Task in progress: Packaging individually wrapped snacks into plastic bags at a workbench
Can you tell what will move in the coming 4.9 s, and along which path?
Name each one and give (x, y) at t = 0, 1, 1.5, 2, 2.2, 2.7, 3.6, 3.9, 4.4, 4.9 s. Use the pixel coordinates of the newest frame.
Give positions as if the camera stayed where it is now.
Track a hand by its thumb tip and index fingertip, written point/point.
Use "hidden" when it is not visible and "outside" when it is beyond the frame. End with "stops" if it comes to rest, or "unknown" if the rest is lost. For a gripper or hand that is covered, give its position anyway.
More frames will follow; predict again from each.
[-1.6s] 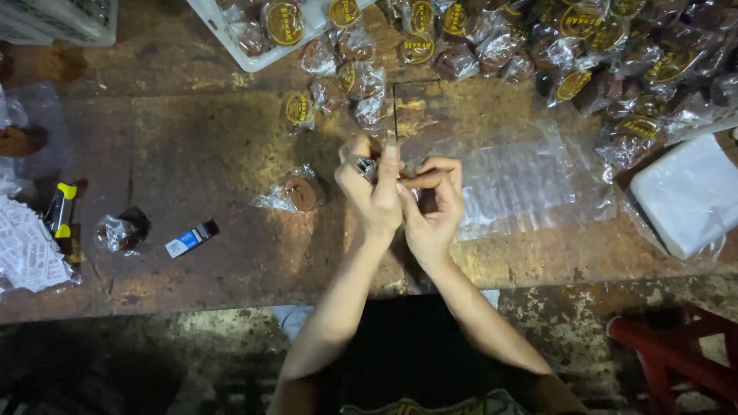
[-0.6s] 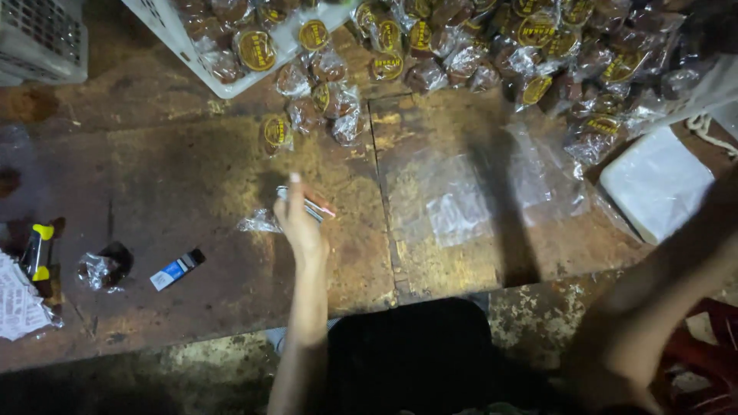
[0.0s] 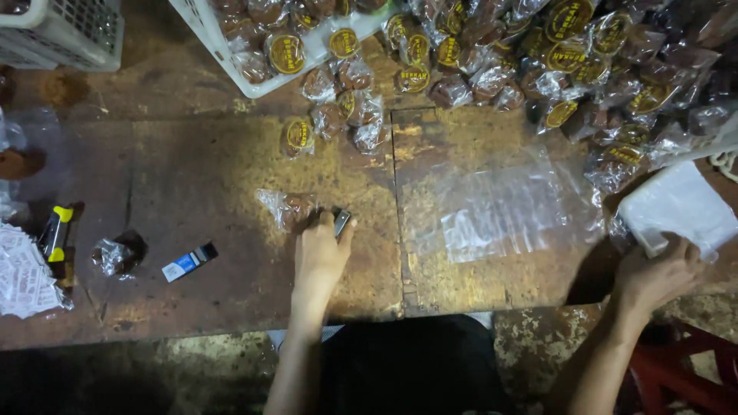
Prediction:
small metal stapler: (341, 222) (351, 214) (348, 238) stops
clear plastic bag: (507, 210) (507, 210) (521, 215) (489, 197) (472, 195) (414, 214) (463, 213) (443, 213) (567, 182) (512, 202)
white pack of plastic bags: (678, 211) (667, 226) stops
left hand: (353, 222)/(333, 227) (361, 215)/(344, 212) (439, 236)/(415, 186) (441, 232)/(415, 178) (438, 228)/(435, 191) (313, 178)/(312, 179) (471, 267)/(455, 233) (433, 245)/(418, 246) (322, 213)/(288, 201) (306, 216)/(291, 199)
right hand: (647, 255)/(666, 237) (682, 212)/(715, 233) (521, 228)/(536, 229) (479, 194)/(479, 196) (463, 227)/(467, 224) (505, 209)/(506, 205) (492, 234)/(509, 243) (461, 246)/(483, 261) (570, 220)/(570, 249) (422, 236)/(432, 230)

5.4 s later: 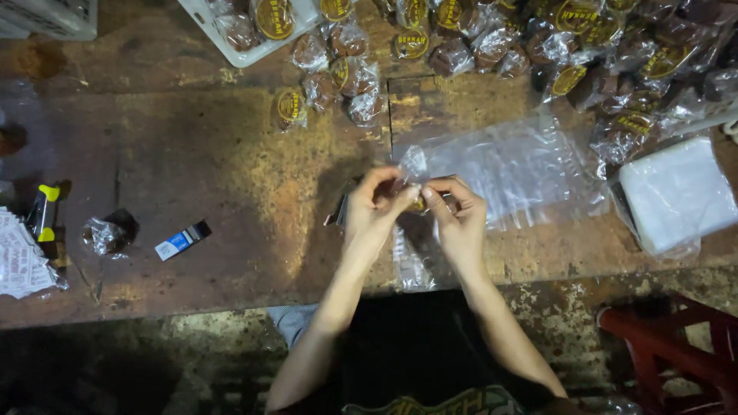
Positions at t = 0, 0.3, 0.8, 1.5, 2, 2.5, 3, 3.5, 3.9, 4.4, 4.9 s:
small metal stapler: (339, 211) (339, 211) (339, 211) (339, 211) (339, 211) (339, 211) (339, 211) (348, 195) (356, 190) (371, 185) (350, 162)
wrapped brown snack with yellow label: (415, 196) (409, 199) (413, 202) (419, 196) (420, 200) (420, 197) (419, 207) (415, 202) (392, 212) (413, 208) (403, 204)
left hand: (415, 193)/(399, 170) (412, 195)/(405, 193) (414, 183)/(393, 165) (414, 188)/(405, 173) (405, 194)/(409, 197) (411, 194)/(406, 192) (413, 204)/(408, 207) (369, 197)/(336, 184) (347, 170)/(353, 171) (386, 166)/(378, 185) (370, 154)/(359, 167)
right hand: (423, 187)/(423, 187) (416, 192)/(415, 192) (421, 191)/(423, 193) (427, 186)/(427, 192) (420, 201)/(430, 191) (425, 194)/(429, 178) (423, 202)/(428, 200) (430, 197)/(432, 196) (402, 207)/(404, 206) (405, 202)/(409, 202) (401, 214)/(410, 200)

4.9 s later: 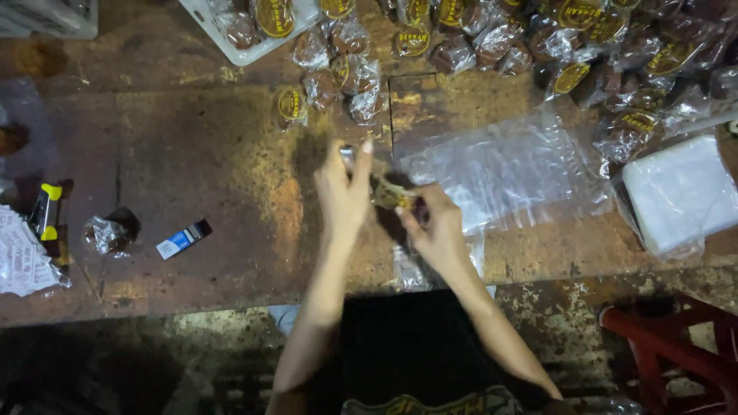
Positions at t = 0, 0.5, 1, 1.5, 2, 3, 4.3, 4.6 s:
small metal stapler: (349, 159) (306, 174) stops
wrapped brown snack with yellow label: (404, 202) (432, 178) (416, 187) (417, 195) (418, 190) (397, 195) (408, 148) (410, 147)
clear plastic bag: (513, 173) (513, 173) (513, 173) (513, 173) (513, 173) (499, 170) (443, 127) (446, 141)
wrapped brown snack with yellow label: (364, 106) (367, 103) (352, 130) (344, 131) (327, 132) stops
left hand: (371, 150)/(360, 164) (395, 132)/(392, 114) (361, 134)/(352, 114) (360, 88)/(358, 61) (405, 166)/(419, 148) (397, 215)/(390, 167) (411, 165)/(395, 170) (419, 181)/(415, 147)
right hand: (403, 211)/(411, 197) (439, 191)/(447, 184) (433, 198)/(427, 191) (429, 201)/(429, 191) (423, 195)/(437, 181) (440, 203)/(463, 204) (429, 210)/(438, 198) (435, 208)/(442, 203)

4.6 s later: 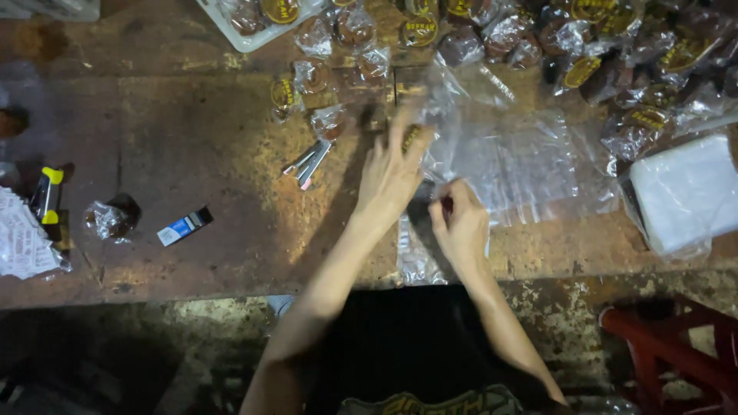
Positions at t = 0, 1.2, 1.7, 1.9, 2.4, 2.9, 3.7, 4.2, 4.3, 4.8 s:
wrapped brown snack with yellow label: (413, 138) (432, 129) (432, 129) (432, 129) (432, 129) (442, 147) (436, 130) (473, 105) (483, 102) (483, 97)
clear plastic bag: (450, 133) (450, 132) (448, 134) (447, 136) (454, 134) (439, 131) (419, 134) (439, 141) (446, 141) (441, 144)
wrapped brown snack with yellow label: (311, 76) (343, 85) (398, 69) (381, 100) (401, 164) (419, 143) (397, 125) (442, 82) (451, 82) (450, 78)
left hand: (421, 173)/(418, 138) (353, 86)/(342, 52) (401, 83)/(382, 58) (386, 115)/(370, 76) (407, 179)/(380, 151) (439, 168)/(419, 118) (416, 187)/(406, 174) (457, 136)/(456, 117) (460, 139)/(462, 117) (362, 138)/(351, 135)
right hand: (437, 201)/(444, 197) (428, 204)/(454, 180) (423, 190)/(440, 171) (424, 185)/(431, 170) (412, 182)/(408, 181) (455, 148)/(433, 129) (437, 197)/(444, 194) (424, 223)/(430, 220) (443, 215)/(447, 216) (459, 207)/(463, 205)

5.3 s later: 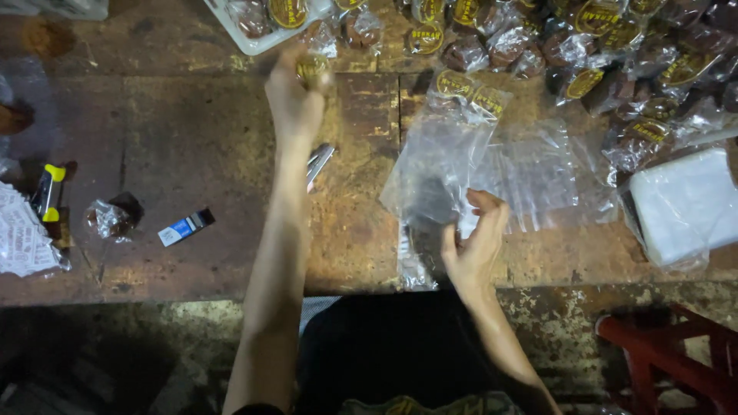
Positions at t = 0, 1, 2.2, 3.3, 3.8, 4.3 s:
clear plastic bag: (443, 156) (443, 156) (441, 159) (429, 153) (427, 164) (427, 164)
wrapped brown snack with yellow label: (311, 71) (347, 35) (454, 146) hidden hidden hidden
wrapped brown snack with yellow label: (361, 28) (361, 28) (361, 28) (361, 28) (379, 24) (344, 26)
left hand: (319, 84)/(316, 54) (347, 38)/(334, 38) (464, 146)/(435, 130) (440, 182)/(449, 144) (404, 44)/(387, 12) (369, 55)/(338, 19)
right hand: (456, 223)/(471, 198) (439, 216)/(446, 188) (430, 217)/(430, 228) (424, 114)/(430, 77) (423, 117)/(426, 82) (427, 122)/(429, 82)

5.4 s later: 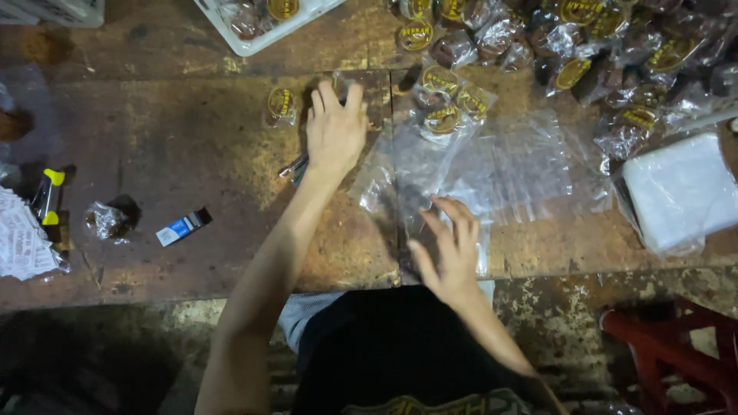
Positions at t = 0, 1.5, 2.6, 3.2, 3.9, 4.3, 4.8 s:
clear plastic bag: (417, 156) (445, 154) (436, 149) stops
wrapped brown snack with yellow label: (343, 90) (456, 145) hidden hidden hidden hidden (455, 138)
wrapped brown snack: (454, 48) (454, 48) hidden hidden hidden (365, 153) (376, 217)
left hand: (364, 114)/(356, 94) (460, 154)/(450, 173) (486, 50)/(487, 53) (434, 18)/outside (460, 49)/(451, 19) (372, 169)/(357, 146) (386, 225)/(370, 206)
right hand: (412, 236)/(420, 211) (419, 223)/(419, 235) (422, 126)/(455, 74) (421, 124)/(452, 71) (419, 120)/(454, 77) (417, 127)/(449, 78) (418, 187)/(419, 182)

